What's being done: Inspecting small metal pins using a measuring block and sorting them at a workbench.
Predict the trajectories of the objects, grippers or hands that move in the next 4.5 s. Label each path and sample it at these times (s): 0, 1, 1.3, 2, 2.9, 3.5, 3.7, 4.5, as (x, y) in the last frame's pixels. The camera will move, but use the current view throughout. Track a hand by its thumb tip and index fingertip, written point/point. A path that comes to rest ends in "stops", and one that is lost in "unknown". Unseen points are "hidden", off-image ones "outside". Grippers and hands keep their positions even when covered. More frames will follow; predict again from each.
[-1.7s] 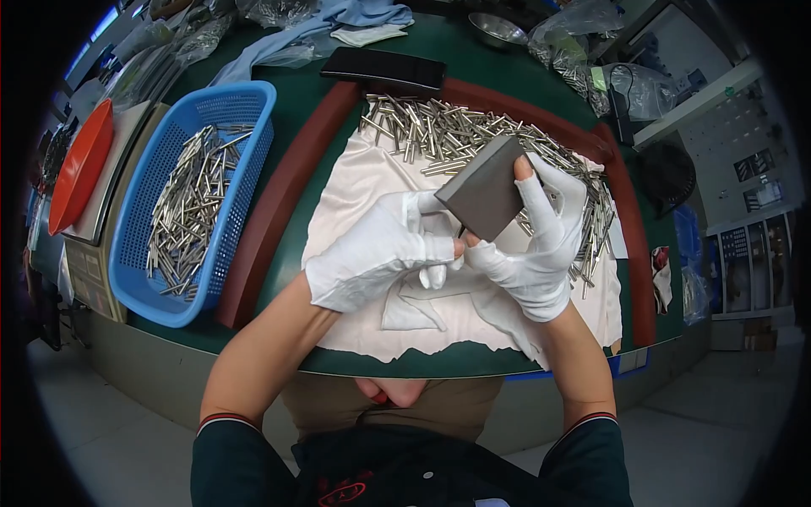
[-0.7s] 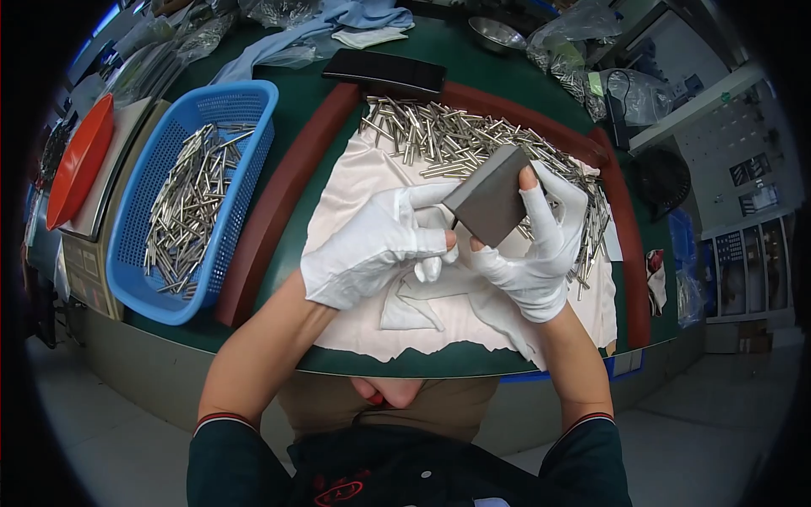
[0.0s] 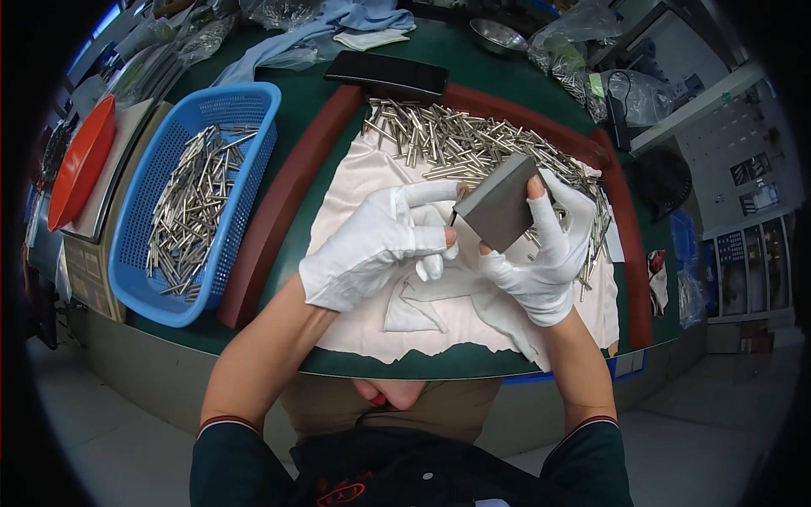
dark gray measuring block: (499, 203) (500, 203) (498, 197) (504, 204) (492, 199) (529, 188) (519, 192) (494, 198)
small metal pin: (454, 214) (458, 214) (459, 219) (456, 205) (457, 229) (447, 197) (450, 200) (451, 223)
left hand: (454, 237)/(461, 191) (455, 236)/(463, 192) (465, 238)/(465, 191) (458, 240)/(456, 189) (460, 247)/(453, 191) (450, 236)/(449, 172) (456, 239)/(447, 172) (448, 242)/(452, 186)
right hand: (476, 237)/(521, 172) (480, 241)/(527, 170) (477, 233)/(523, 163) (480, 235)/(538, 185) (472, 232)/(530, 179) (501, 225)/(562, 165) (496, 228)/(553, 168) (478, 232)/(524, 171)

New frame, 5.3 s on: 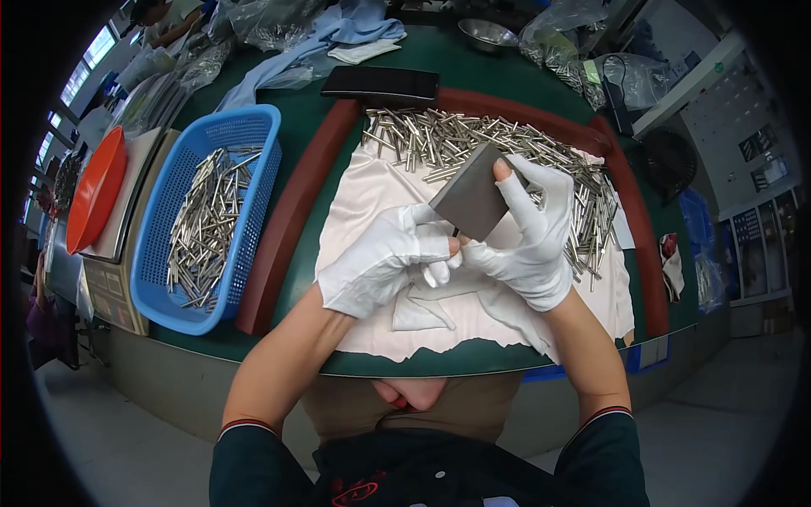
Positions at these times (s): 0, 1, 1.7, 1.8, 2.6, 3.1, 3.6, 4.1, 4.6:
dark gray measuring block: (473, 193) (496, 189) (489, 197) (480, 197) (478, 195) (510, 185) (496, 193) (488, 201) (494, 193)
small metal pin: (456, 231) (446, 206) (448, 221) (449, 230) (455, 232) (454, 214) (448, 214) (444, 225) (454, 224)
left hand: (447, 241)/(461, 215) (436, 236)/(447, 183) (441, 244)/(452, 193) (443, 244)/(453, 195) (449, 247)/(459, 203) (438, 244)/(457, 195) (437, 240)/(452, 188) (439, 250)/(448, 195) (451, 254)/(457, 202)
right hand: (469, 232)/(494, 160) (492, 231)/(519, 158) (486, 239)/(505, 162) (481, 238)/(500, 161) (479, 235)/(496, 164) (496, 229)/(539, 154) (489, 238)/(514, 160) (485, 242)/(505, 166) (485, 238)/(518, 160)

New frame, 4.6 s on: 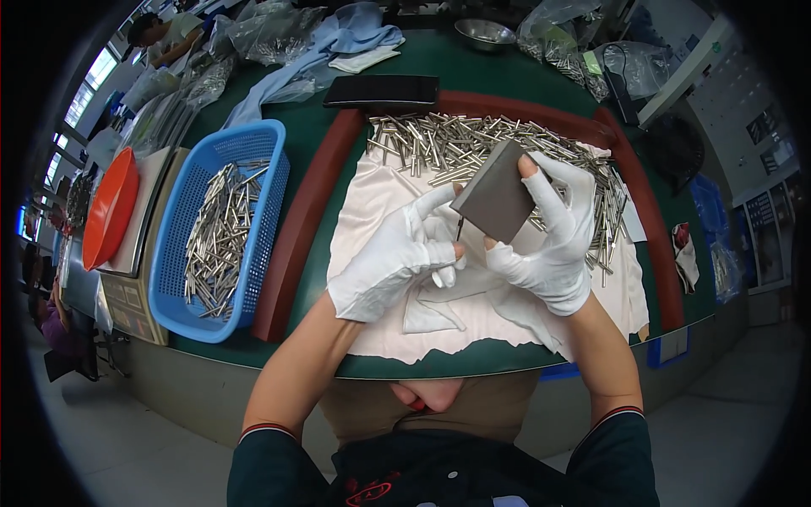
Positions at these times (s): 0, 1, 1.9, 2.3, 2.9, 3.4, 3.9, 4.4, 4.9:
dark gray measuring block: (497, 193) (490, 198) (496, 192) (486, 193) (499, 188) (507, 181) (493, 185) (465, 193) (466, 192)
small metal pin: (460, 226) (452, 231) (467, 221) (458, 226) (469, 215) (469, 210) (439, 223) (411, 234) (401, 229)
left hand: (458, 255)/(463, 203) (452, 252)/(455, 195) (465, 246)/(473, 190) (456, 248)/(469, 188) (463, 243)/(473, 188) (461, 236)/(477, 184) (447, 235)/(463, 191) (406, 243)/(410, 201) (396, 239)/(407, 197)
right hand: (491, 237)/(517, 157) (493, 239)/(503, 164) (506, 228)/(511, 160) (493, 232)/(500, 159) (507, 218)/(515, 159) (499, 221)/(531, 155) (483, 232)/(517, 159) (451, 239)/(489, 166) (451, 233)/(490, 164)

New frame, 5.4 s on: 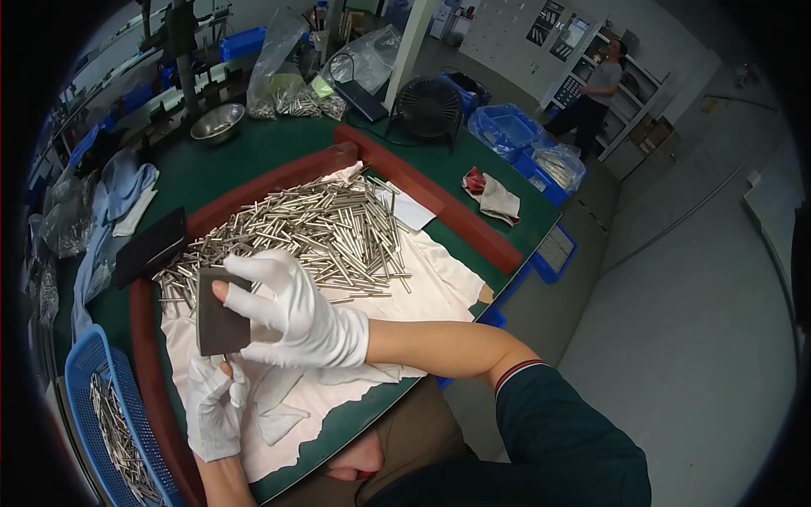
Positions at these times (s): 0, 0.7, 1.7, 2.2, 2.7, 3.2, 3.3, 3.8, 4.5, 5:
dark gray measuring block: (223, 313) (231, 321) (259, 219) (254, 217) (263, 219) (265, 217) (265, 217) (266, 217) (307, 162) (336, 146)
small metal pin: (226, 359) (240, 362) hidden hidden (193, 331) (188, 354) (189, 355) (191, 358) hidden hidden
left hand: (221, 366)/(214, 335) (244, 371)/(233, 335) (168, 358)/(156, 320) (158, 349)/(156, 335) (194, 371)/(192, 341) (191, 384)/(193, 357) (192, 386)/(194, 357) (193, 383)/(199, 360) (94, 456)/(82, 441) (297, 329)/(299, 323)
right hand: (242, 343)/(214, 285) (257, 348)/(214, 297) (265, 256)/(265, 192) (260, 253)/(264, 187) (266, 254)/(269, 192) (268, 246)/(274, 188) (268, 248)/(275, 188) (266, 250)/(274, 187) (291, 192)/(326, 141) (320, 172)/(364, 129)

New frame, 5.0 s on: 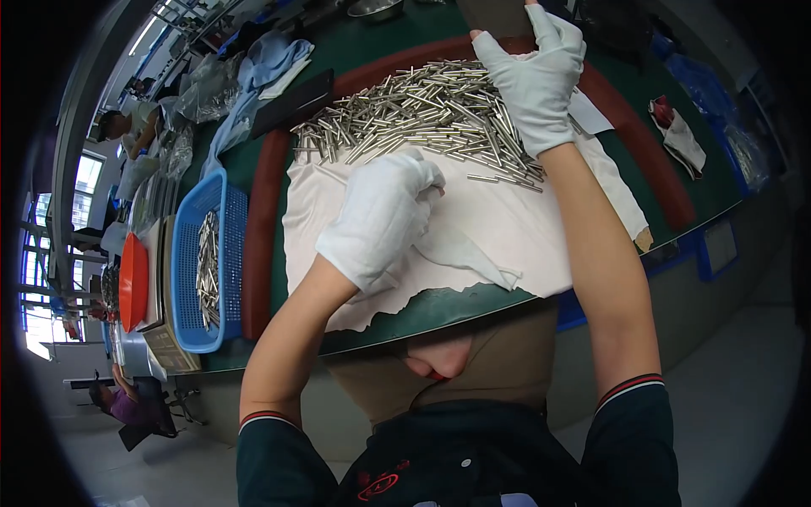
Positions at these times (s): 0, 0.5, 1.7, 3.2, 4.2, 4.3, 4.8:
dark gray measuring block: (497, 15) (499, 16) (486, 15) (461, 10) (303, 149) (299, 150) (330, 108)
small metal pin: (483, 179) (483, 178) (483, 188) (482, 168) (562, 207) stops
left hand: (424, 195)/(428, 189) (451, 179)/(456, 172) (454, 188)/(464, 179) (464, 180)/(464, 180) (474, 185)/(492, 176) (476, 187)/(490, 173) (482, 187)/(495, 173)
right hand: (480, 39)/(528, 2) (476, 35)/outside (469, 38)/outside (432, 52)/outside (317, 175)/(298, 132) (312, 175)/(291, 131) (330, 142)/(356, 73)

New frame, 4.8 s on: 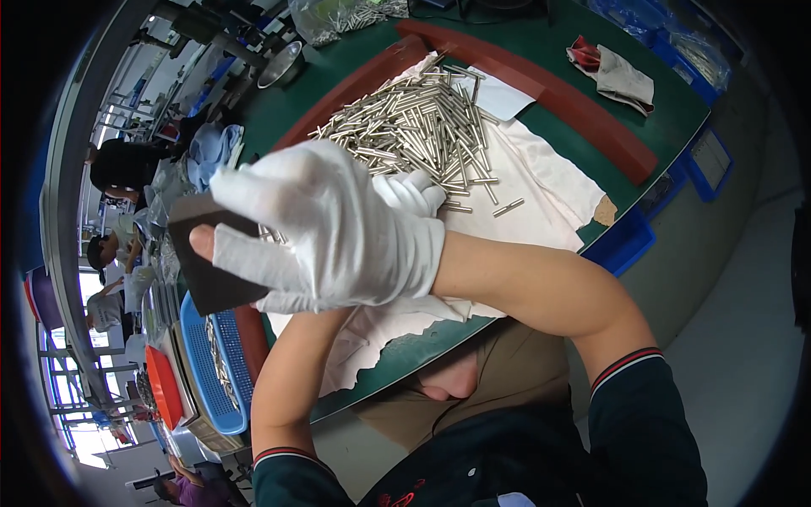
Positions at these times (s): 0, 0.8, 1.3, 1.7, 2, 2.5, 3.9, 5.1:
dark gray measuring block: (213, 257) (279, 113) (295, 156) (294, 166) (285, 175) (288, 207) (291, 230) (286, 236)
small metal pin: hidden (266, 254) (299, 330) (326, 380) (282, 353) (278, 248) (274, 266) (286, 277)
left hand: (424, 217)/(432, 198) (274, 276)/(271, 242) (292, 359)/(270, 317) (315, 401)/(307, 367) (287, 381)/(261, 331) (279, 275)/(276, 230) (270, 293)/(282, 237) (276, 295)/(291, 239)
right hand: (234, 272)/(208, 231) (289, 164)/(285, 77) (312, 194)/(287, 130) (314, 198)/(282, 139) (306, 201)/(274, 150) (320, 235)/(268, 183) (330, 253)/(268, 210) (325, 261)/(261, 217)

